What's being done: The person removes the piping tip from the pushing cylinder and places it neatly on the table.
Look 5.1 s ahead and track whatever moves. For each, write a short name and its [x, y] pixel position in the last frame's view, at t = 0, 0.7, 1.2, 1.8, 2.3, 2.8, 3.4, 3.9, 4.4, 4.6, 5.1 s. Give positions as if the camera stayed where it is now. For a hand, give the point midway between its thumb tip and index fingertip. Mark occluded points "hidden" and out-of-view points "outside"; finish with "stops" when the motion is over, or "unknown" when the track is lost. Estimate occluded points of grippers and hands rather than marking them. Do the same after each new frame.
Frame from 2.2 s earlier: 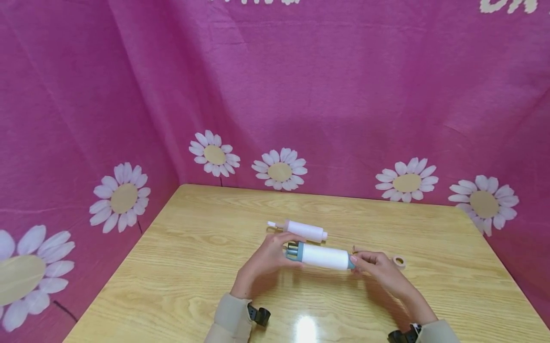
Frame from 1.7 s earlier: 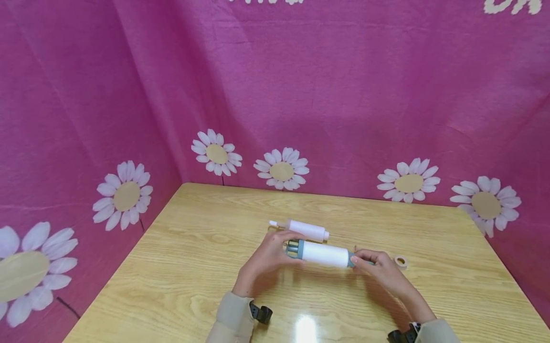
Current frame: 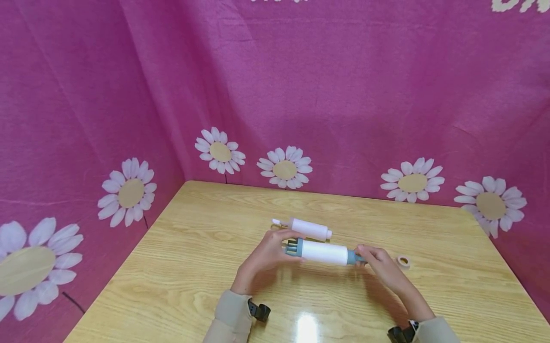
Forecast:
white piping cylinder with blue end: [320, 252] [319, 252] [318, 252] [318, 253] [317, 254] [317, 254] [315, 255] [306, 258] [300, 267] stops
left hand: [307, 247] [306, 247] [306, 247] [304, 248] [304, 249] [305, 250] [303, 250] [295, 252] [291, 259] stops
right hand: [354, 249] [349, 254] [353, 247] [349, 254] [349, 257] stops

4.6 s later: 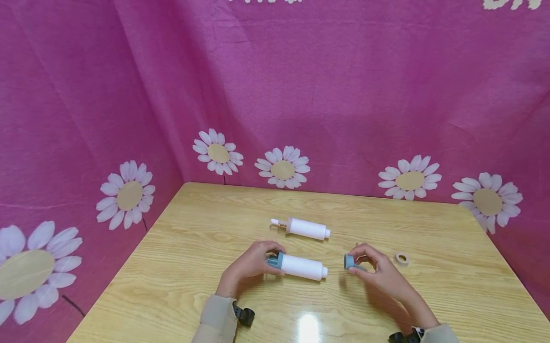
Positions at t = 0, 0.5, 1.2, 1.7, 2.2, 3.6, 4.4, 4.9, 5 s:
blue piping tip: [360, 267] [360, 267] [349, 263] [338, 265] [339, 268] [323, 268] stops
blue screw ring: [349, 261] [349, 262] [339, 260] [330, 263] [328, 262] [329, 269] [333, 270] [345, 269] [349, 270]
left hand: [289, 259] [289, 258] [316, 253] [329, 261] [328, 259] [327, 265] [325, 263] stops
right hand: [349, 258] [349, 258] [339, 258] [330, 261] [339, 262] [333, 263] [332, 264] [344, 264] [348, 264]

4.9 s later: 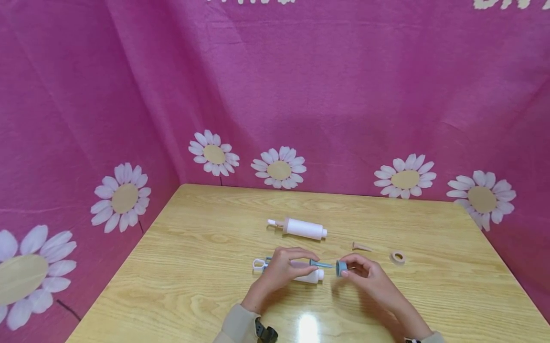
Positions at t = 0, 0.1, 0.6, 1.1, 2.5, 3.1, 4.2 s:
blue piping tip: [320, 264] [321, 264] [332, 264] [345, 266] [359, 273] [365, 279] [366, 286]
blue screw ring: [341, 269] [346, 269] [369, 272] [392, 278] [411, 288] [410, 293] [409, 293]
left hand: [319, 260] [320, 260] [331, 261] [344, 261] [357, 268] [365, 277] [363, 285]
right hand: [340, 263] [345, 264] [367, 266] [390, 271] [406, 284] [404, 289] [404, 289]

